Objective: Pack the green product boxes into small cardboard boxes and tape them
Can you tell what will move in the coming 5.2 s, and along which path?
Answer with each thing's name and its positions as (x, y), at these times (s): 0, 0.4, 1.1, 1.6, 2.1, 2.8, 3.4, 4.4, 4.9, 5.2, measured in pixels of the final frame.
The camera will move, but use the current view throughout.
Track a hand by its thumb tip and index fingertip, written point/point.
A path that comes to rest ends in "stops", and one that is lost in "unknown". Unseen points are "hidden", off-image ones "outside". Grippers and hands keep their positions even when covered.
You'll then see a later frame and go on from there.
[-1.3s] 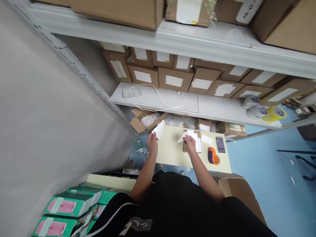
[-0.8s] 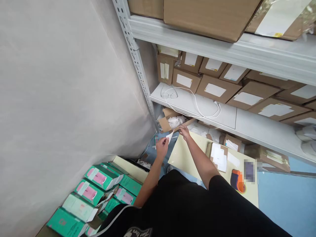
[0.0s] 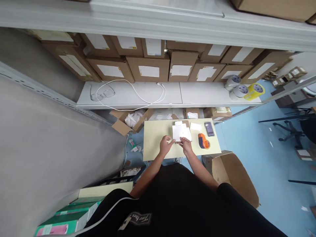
small brown cardboard box: (182, 131) (182, 131) (182, 131) (182, 131) (182, 131) (182, 131) (182, 131) (171, 132) (182, 128) (210, 133)
left hand: (176, 140)/(172, 140) (178, 139)/(176, 140) (178, 140)/(177, 140) (178, 140)/(177, 141) (178, 140)/(178, 141) (178, 140)/(178, 141) (179, 140)/(176, 139) (169, 136)/(166, 131) (182, 136)/(179, 126) (212, 142)/(210, 130)
right hand: (179, 137)/(181, 140) (184, 139)/(185, 140) (185, 139)/(186, 137) (185, 139)/(187, 138) (185, 140)/(186, 139) (185, 140)/(186, 139) (184, 139)/(188, 139) (176, 137)/(175, 136) (189, 138)/(188, 133) (224, 146)/(222, 142)

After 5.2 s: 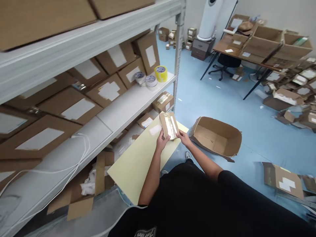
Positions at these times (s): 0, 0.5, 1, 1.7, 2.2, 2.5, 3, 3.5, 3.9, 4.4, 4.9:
small brown cardboard box: (169, 126) (209, 121) (205, 142) (205, 142) (205, 142) (205, 142) (205, 142) (205, 142) (205, 142) hidden hidden
orange and blue tape dispenser: (170, 135) (170, 135) (170, 135) (170, 135) (169, 135) (171, 134) (171, 140) (149, 136) (135, 146) (138, 138) (149, 123)
left hand: (170, 137)/(163, 128) (215, 124)/(210, 116) (210, 114)/(205, 109) (181, 123)/(176, 118) (153, 148)/(149, 145) (155, 156)/(152, 153) (156, 154)/(155, 151) (135, 159)/(136, 154) (112, 164)/(114, 156) (123, 140)/(126, 140) (134, 124)/(138, 124)
right hand: (179, 132)/(178, 128) (220, 124)/(216, 122) (222, 123)/(222, 121) (189, 117)/(186, 113) (167, 134)/(166, 131) (170, 142)/(170, 138) (169, 143)/(170, 142) (148, 143)/(147, 140) (137, 156)/(135, 146) (142, 144)/(140, 137) (154, 127)/(155, 124)

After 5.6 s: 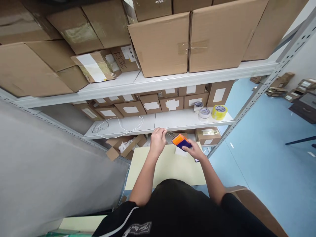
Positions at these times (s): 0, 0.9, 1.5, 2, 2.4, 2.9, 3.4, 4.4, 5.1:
orange and blue tape dispenser: (182, 142) (187, 134) (185, 119) (183, 120) (186, 120) stops
left hand: (164, 132)/(167, 134) (169, 143)/(168, 131) (148, 150)/(146, 139) (142, 161)/(140, 152) (128, 183)/(125, 174) outside outside outside outside
right hand: (182, 146)/(183, 145) (185, 137)/(188, 138) (186, 123)/(187, 120) (183, 123)/(184, 117) (151, 157)/(152, 148) outside outside outside outside

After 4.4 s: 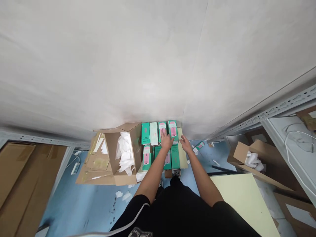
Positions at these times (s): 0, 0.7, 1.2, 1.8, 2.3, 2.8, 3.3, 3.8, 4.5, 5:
green product box with pink bottle picture: (173, 130) (175, 131) (186, 155) (241, 201) (256, 232) (256, 230) (260, 225) (260, 230) (265, 234) (264, 232)
left hand: (173, 138)/(171, 136) (172, 142)/(171, 135) (179, 166)/(181, 156) (228, 208)/(229, 195) (243, 233)/(247, 220) (239, 229)/(246, 227) (252, 221)/(261, 217) (250, 228)/(263, 227) outside/(268, 234) (270, 229)/(277, 229)
right hand: (178, 139)/(179, 134) (175, 141)/(177, 134) (183, 168)/(190, 156) (234, 215)/(241, 204) outside/(251, 230) (243, 235)/(247, 230) (261, 230)/(264, 226) (258, 236)/(266, 235) (253, 231)/(263, 230) (254, 230)/(264, 230)

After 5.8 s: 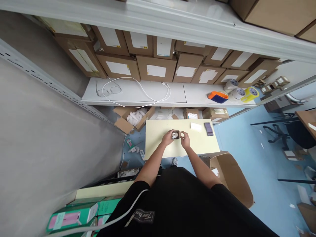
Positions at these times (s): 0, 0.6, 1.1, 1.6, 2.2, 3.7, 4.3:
green product box with pink bottle picture: (176, 135) (174, 135) (174, 136) (177, 135) (187, 145) (187, 145) (177, 138)
pale blue bottle: (175, 135) (175, 135) (178, 131) (193, 132) (199, 138) (185, 132) (176, 131)
left hand: (173, 140)/(175, 130) (173, 141)/(175, 131) (174, 141)/(174, 131) (179, 141)/(175, 125) (208, 136)/(188, 113) (193, 126)/(186, 114) (177, 128)/(172, 119)
right hand: (182, 136)/(181, 132) (175, 139)/(175, 134) (180, 132)/(184, 126) (195, 126)/(200, 122) (203, 148)/(201, 125) (186, 142)/(189, 125) (180, 134)/(181, 139)

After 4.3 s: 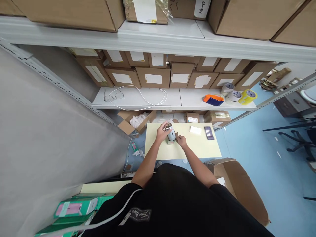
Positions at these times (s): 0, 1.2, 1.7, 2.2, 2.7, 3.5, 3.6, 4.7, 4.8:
orange and blue tape dispenser: (213, 100) (213, 100) (213, 100) (213, 100) (213, 100) (213, 100) (213, 100) (198, 124) (197, 130)
green product box with pink bottle picture: (171, 139) (171, 136) (171, 136) (170, 136) (154, 128) (149, 128) stops
left hand: (171, 130)/(167, 121) (170, 137)/(170, 131) (169, 140)/(171, 136) (168, 137)/(166, 131) (151, 129)/(149, 124) (188, 130)/(193, 124) (189, 130)/(193, 124) (180, 139)/(180, 134) (181, 140)/(182, 134)
right hand: (176, 136)/(177, 140) (172, 143)/(171, 137) (175, 139)/(175, 137) (171, 138)/(171, 137) (153, 130)/(155, 128) (211, 118)/(213, 111) (214, 114)/(216, 107) (200, 129)/(199, 127) (198, 135)/(197, 133)

